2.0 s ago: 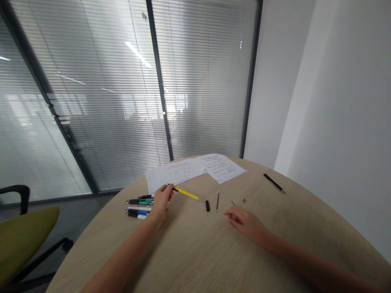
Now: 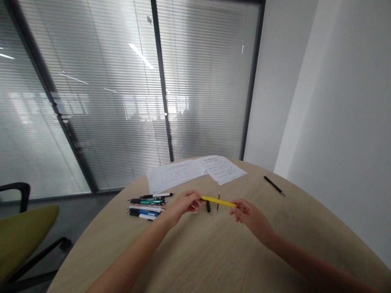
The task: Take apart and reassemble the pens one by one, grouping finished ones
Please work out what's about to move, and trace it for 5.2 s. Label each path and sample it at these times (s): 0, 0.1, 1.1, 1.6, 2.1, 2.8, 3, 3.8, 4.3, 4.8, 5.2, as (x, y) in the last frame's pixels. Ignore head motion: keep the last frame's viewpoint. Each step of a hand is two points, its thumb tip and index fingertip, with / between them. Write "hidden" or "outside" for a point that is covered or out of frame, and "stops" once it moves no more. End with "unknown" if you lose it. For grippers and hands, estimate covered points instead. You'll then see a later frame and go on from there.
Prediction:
yellow pen barrel: (218, 201) (217, 207) (201, 205) (207, 215) (215, 219) (216, 220) (214, 219) (219, 222) (216, 221) (221, 221) (222, 217)
white plastic pen plunger: (194, 212) (194, 213) (192, 214) (226, 215) (233, 216) (233, 219) (233, 217) (235, 220) (233, 219) hidden hidden
left hand: (203, 196)/(203, 201) (204, 208)/(203, 211) (190, 211)/(189, 214) (193, 221)/(194, 222) (205, 226)/(203, 231) (205, 228)/(203, 230) (205, 226)/(203, 229) (206, 228)/(205, 231) (203, 227)/(203, 231) (208, 230)/(208, 231) (213, 230)/(210, 227)
right hand: (233, 209)/(228, 207) (231, 210)/(227, 210) (196, 213)/(196, 215) (233, 216)/(232, 218) (238, 217)/(236, 220) (238, 220)/(235, 222) (240, 218)/(237, 220) (237, 221)/(235, 224) (238, 220)/(236, 222) (238, 218)/(236, 222) (240, 216)/(233, 211)

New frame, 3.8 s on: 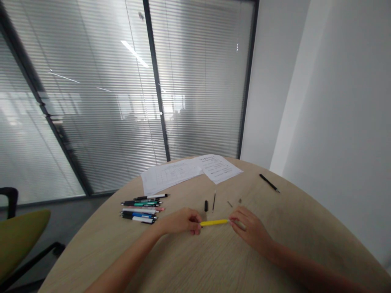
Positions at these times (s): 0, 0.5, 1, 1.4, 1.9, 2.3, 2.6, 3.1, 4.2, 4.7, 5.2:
yellow pen barrel: (214, 222) (211, 221) (216, 221) (217, 217) (193, 191) (193, 192) (194, 193) (198, 196) (209, 210) (207, 209) (206, 212)
black rubber pen grip: (206, 206) (206, 206) (206, 206) (206, 206) (206, 206) (206, 206) (206, 206) (203, 204) (220, 197) (219, 197) (209, 207)
left hand: (201, 229)/(200, 232) (199, 228)/(198, 232) (203, 231)/(203, 232) (208, 231)/(206, 228) (199, 202)/(197, 200) (196, 203)/(195, 203) (196, 204)/(196, 203) (198, 208)/(199, 205) (203, 219)/(205, 216) stops
right hand: (233, 221)/(231, 224) (234, 219)/(231, 221) (233, 218)/(231, 222) (235, 216)/(229, 211) (228, 227)/(223, 228) (216, 205)/(211, 206) (207, 205)/(202, 207) (207, 204)/(204, 206) (224, 198)/(225, 193) (222, 198)/(224, 193) (215, 208)/(215, 203)

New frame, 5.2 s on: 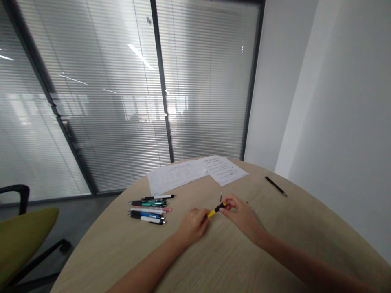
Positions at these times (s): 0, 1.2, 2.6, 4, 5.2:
yellow pen barrel: (213, 212) (203, 199) (212, 211) (209, 206) (213, 211)
black rubber pen grip: (219, 208) (205, 190) (220, 206) (215, 198) (222, 206)
thin ink refill: (221, 199) (217, 209) (234, 196) hidden hidden
left hand: (208, 219)/(210, 216) (203, 208)/(204, 206) (209, 217)/(211, 214) (206, 213)/(207, 211) (208, 217)/(210, 215)
right hand: (223, 209)/(223, 204) (218, 206)/(220, 209) (231, 200)/(230, 198) (236, 198)/(234, 199) (238, 199)/(238, 202)

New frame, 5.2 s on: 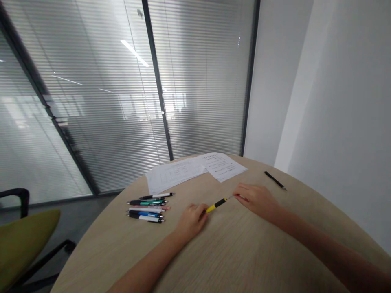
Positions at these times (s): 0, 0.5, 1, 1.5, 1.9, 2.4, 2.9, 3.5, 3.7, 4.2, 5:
metal pen tip cone: (246, 198) (246, 198) (246, 198) (246, 198) (246, 198) (239, 195) (232, 197) (231, 198) (232, 198) (232, 201) (232, 201)
right hand: (236, 196)/(236, 199) (235, 196)/(235, 200) (232, 201)/(233, 204) (232, 202)/(230, 204) (244, 189)/(242, 190) (240, 197)/(237, 197) (232, 199)/(228, 198) (232, 201)/(228, 198) (230, 200)/(229, 199) (231, 198)/(236, 206) (230, 198)/(237, 207)

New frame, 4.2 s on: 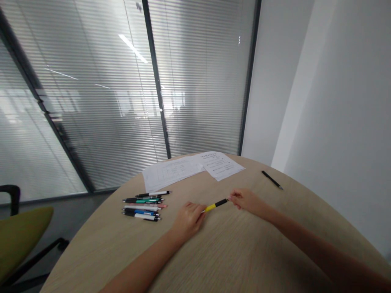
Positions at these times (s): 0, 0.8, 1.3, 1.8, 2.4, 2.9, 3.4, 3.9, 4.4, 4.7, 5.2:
yellow pen barrel: (211, 208) (212, 208) (211, 206) (212, 208) (213, 209) (211, 206) (213, 209) (213, 210) (231, 196) (244, 188) (256, 187)
black rubber pen grip: (221, 203) (221, 203) (220, 201) (222, 204) (223, 205) (222, 202) (224, 204) (232, 205) (242, 205) (249, 205) (255, 202)
metal pen tip cone: (229, 199) (229, 200) (228, 197) (230, 201) (231, 202) (229, 199) (232, 202) (229, 196) (242, 205) (252, 212) (255, 212)
left hand: (205, 213)/(207, 211) (206, 213)/(208, 211) (205, 211)/(207, 209) (205, 212)/(207, 211) (206, 213)/(208, 211) (204, 211)/(206, 210) (206, 214)/(208, 212) (210, 214)/(215, 215) (212, 222)/(211, 203) (213, 227)/(208, 205) (214, 227)/(208, 205)
right hand: (228, 197)/(233, 204) (227, 197)/(234, 206) (230, 191)/(226, 195) (229, 196)/(236, 209) (229, 198)/(237, 208) (229, 197)/(227, 200) (229, 198)/(238, 210) (217, 218)/(207, 212) (232, 199)/(225, 196) (239, 177)/(238, 183) (255, 163)/(262, 181)

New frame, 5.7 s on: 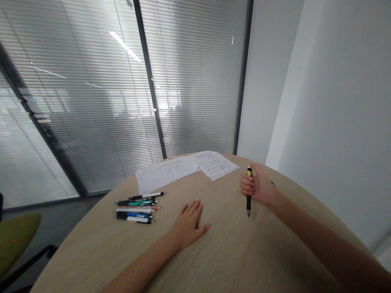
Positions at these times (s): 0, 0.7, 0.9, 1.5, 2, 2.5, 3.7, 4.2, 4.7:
yellow pen barrel: (249, 189) (250, 189) (251, 190) (251, 189) (251, 189) (251, 188) (257, 184) (260, 182) (261, 183)
black rubber pen grip: (249, 203) (249, 203) (248, 202) (249, 201) (250, 201) (250, 201) (265, 194) (266, 191) (267, 188)
metal pen tip cone: (249, 213) (248, 212) (247, 212) (248, 211) (249, 211) (250, 211) (269, 199) hidden hidden
right hand: (248, 164)/(254, 180) (248, 163)/(255, 179) (249, 165)/(256, 179) (250, 164)/(257, 178) (250, 162)/(257, 178) (248, 162)/(256, 178) (254, 184)/(247, 178) (262, 184)/(260, 182) (268, 191)/(271, 195)

